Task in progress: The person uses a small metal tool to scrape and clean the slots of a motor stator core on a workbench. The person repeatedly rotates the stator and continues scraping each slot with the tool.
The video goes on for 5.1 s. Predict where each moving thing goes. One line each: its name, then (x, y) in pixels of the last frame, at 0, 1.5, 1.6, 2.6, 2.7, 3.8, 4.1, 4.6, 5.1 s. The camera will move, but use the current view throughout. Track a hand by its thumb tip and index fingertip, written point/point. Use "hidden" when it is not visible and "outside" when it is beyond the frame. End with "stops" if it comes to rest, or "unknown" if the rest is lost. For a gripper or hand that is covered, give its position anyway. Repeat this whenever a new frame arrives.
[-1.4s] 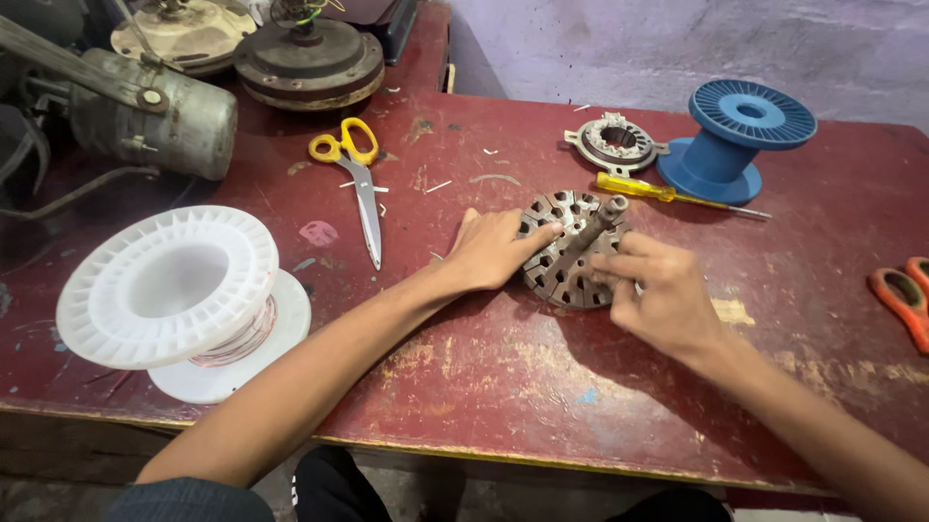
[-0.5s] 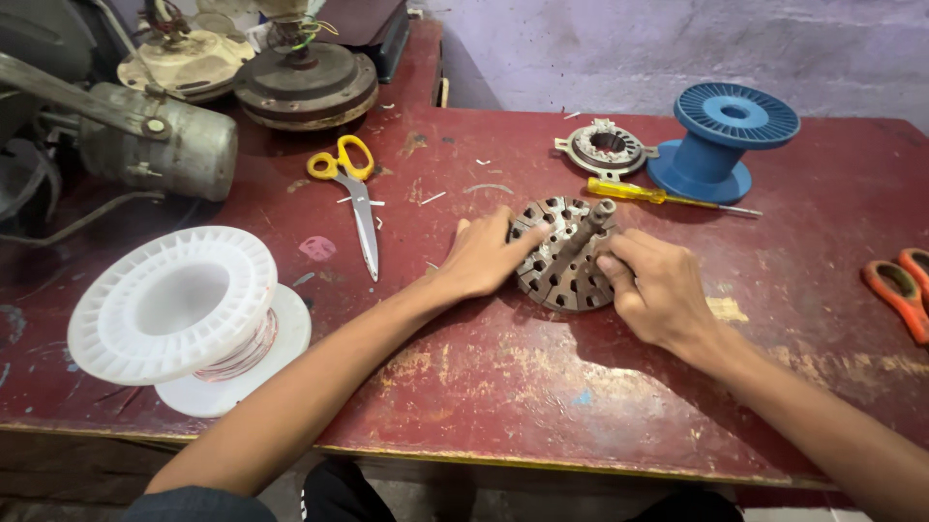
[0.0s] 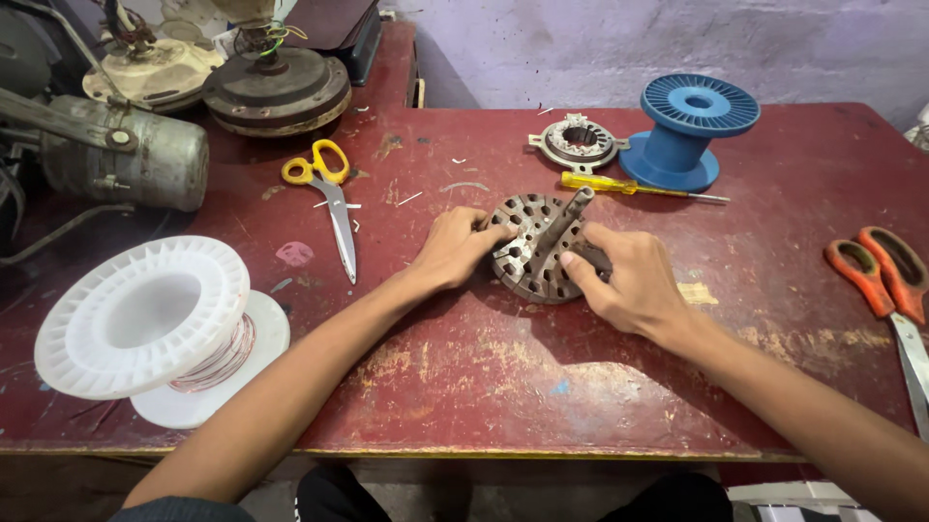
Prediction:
small dark scraping tool: (592, 258) (581, 236) (580, 237) hidden hidden hidden hidden hidden hidden
left hand: (508, 229)/(483, 246) (533, 241)/(514, 241) (533, 242)/(517, 240) (531, 241)/(519, 245) (530, 241)/(517, 243) stops
right hand: (571, 259)/(583, 258) (571, 245)/(573, 230) (572, 244)/(576, 230) (574, 256)/(554, 257) (589, 270)/(562, 255) (575, 275)/(546, 260) (575, 278)/(546, 262) (584, 279)/(550, 262) (581, 280)/(553, 268)

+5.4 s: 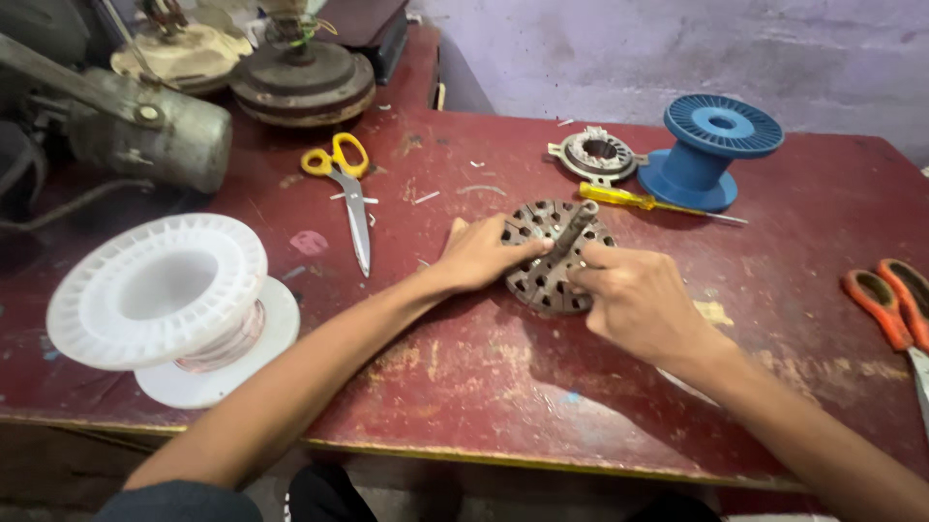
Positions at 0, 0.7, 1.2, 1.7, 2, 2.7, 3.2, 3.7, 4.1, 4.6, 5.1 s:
right hand: (601, 297)/(569, 278) (590, 285)/(561, 265) (601, 289)/(571, 270) (589, 290)/(565, 274) (590, 291)/(565, 267) (597, 284)/(567, 272) (589, 282)/(560, 265) (597, 300)/(573, 281) stops

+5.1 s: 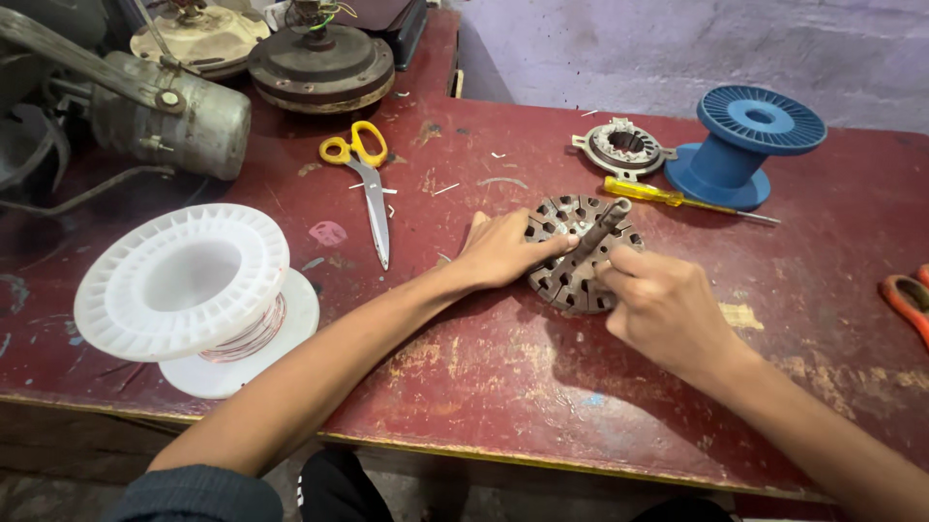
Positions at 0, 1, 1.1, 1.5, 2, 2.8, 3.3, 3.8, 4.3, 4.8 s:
right hand: (624, 298)/(597, 277) (637, 275)/(608, 265) (633, 286)/(604, 269) (638, 283)/(616, 271) (638, 284)/(609, 270) (638, 284)/(606, 270) (641, 279)/(614, 259) (638, 284)/(598, 276) (666, 243)/(643, 230) (673, 271)/(662, 233)

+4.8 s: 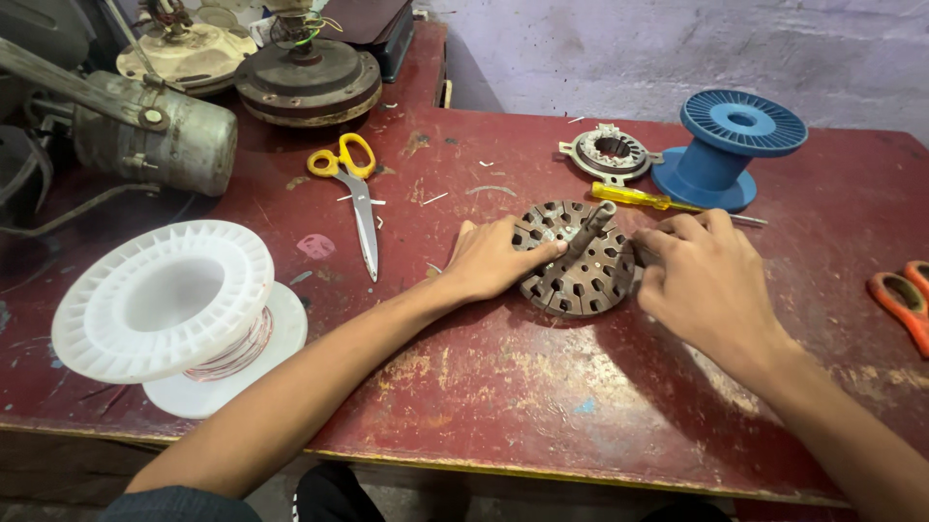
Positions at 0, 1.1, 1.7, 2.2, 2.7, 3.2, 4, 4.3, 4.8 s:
round slotted stator core with shaft: (573, 260) (573, 255) (563, 230) (570, 258) stops
left hand: (562, 250)/(534, 241) (562, 247)/(538, 240) (553, 249)/(513, 241) (562, 245)/(528, 237) (560, 246)/(526, 240) (560, 246)/(524, 241) (559, 243)/(519, 242) (557, 243)/(525, 243) (552, 246)/(517, 242)
right hand: (659, 269)/(646, 231) (515, 341)/(485, 293) (518, 298)/(515, 271) (619, 263)/(625, 275) (705, 209)/(679, 198) (576, 309)/(618, 215) (581, 352)/(589, 254) (659, 267)/(560, 294) (656, 217)/(580, 263)

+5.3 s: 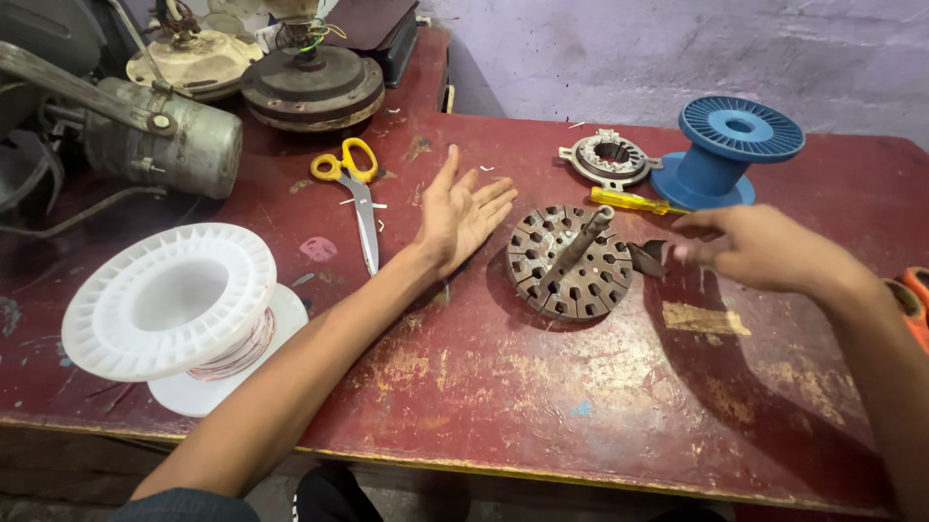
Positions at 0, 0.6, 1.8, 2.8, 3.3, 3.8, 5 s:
small dark scraping tool: (646, 258) (648, 261) (617, 277) (620, 279) (621, 273) (616, 259) (620, 272)
left hand: (451, 151)/(470, 173) (535, 231)/(512, 193) (555, 273)/(542, 237) (557, 282)/(527, 227) stops
right hand: (668, 253)/(677, 233) (636, 281)/(635, 242) (600, 281)/(584, 259) (609, 277)/(583, 260) (608, 269)/(586, 253) (610, 263)/(587, 250) (611, 256)/(586, 245)

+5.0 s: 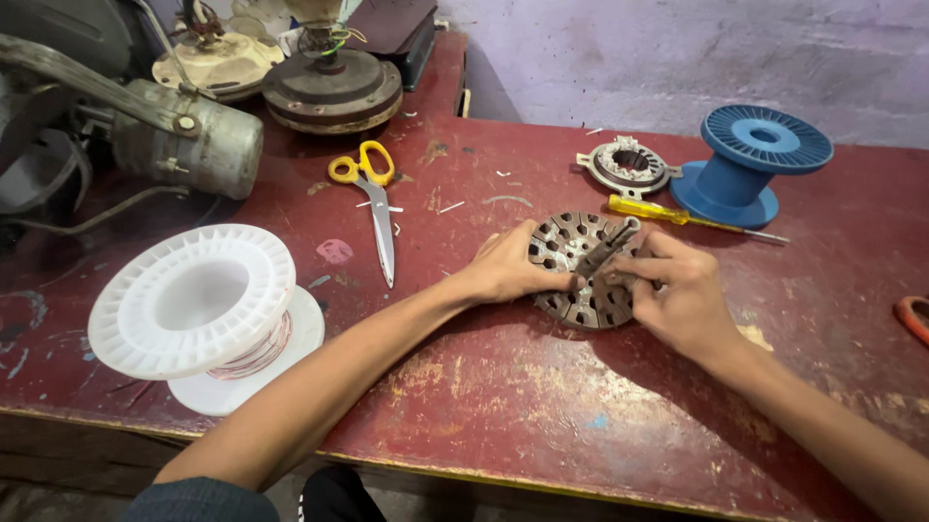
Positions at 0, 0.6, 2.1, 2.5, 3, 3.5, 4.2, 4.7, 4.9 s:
small dark scraping tool: (647, 281) (646, 270) (660, 277) (637, 260) (650, 260) (649, 293) hidden hidden hidden
right hand: (633, 264)/(608, 253) (634, 264)/(613, 250) (636, 274)/(618, 259) (651, 250)/(631, 259) (637, 273)/(620, 262) (616, 302)/(602, 280) (636, 275)/(607, 265) (630, 275)/(606, 264) (636, 277)/(614, 265)

